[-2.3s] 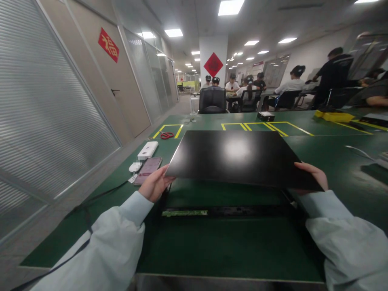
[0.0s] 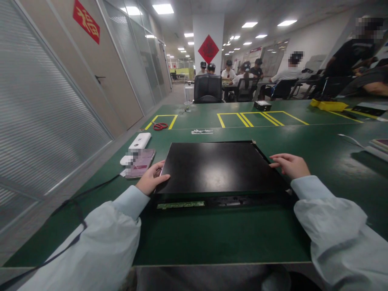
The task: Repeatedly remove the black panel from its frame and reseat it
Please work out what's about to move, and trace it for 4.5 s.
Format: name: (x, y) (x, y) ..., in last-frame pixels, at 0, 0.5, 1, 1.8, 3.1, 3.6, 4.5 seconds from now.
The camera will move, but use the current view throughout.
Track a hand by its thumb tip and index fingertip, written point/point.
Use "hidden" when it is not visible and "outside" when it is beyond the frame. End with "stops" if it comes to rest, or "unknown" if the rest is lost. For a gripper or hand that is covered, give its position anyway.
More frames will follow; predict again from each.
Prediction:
left hand: (172, 175)/(169, 167) (171, 179)/(167, 173) (171, 179)/(168, 172) (172, 179)/(168, 173) (172, 183)/(167, 173) (172, 183)/(167, 173) (171, 201)/(177, 182)
right hand: (273, 159)/(270, 159) (272, 161)/(269, 160) (272, 161)/(269, 161) (271, 165)/(268, 164) (271, 170)/(265, 165) stops

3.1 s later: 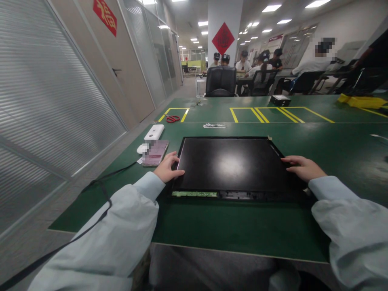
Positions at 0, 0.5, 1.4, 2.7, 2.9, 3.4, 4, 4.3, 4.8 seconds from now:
left hand: (184, 173)/(179, 163) (184, 173)/(180, 164) (184, 190)/(189, 173) (185, 175)/(187, 163) (183, 164)/(181, 152) (183, 164)/(178, 154) (181, 165)/(180, 156) (160, 156)/(160, 144) (150, 162)/(153, 145)

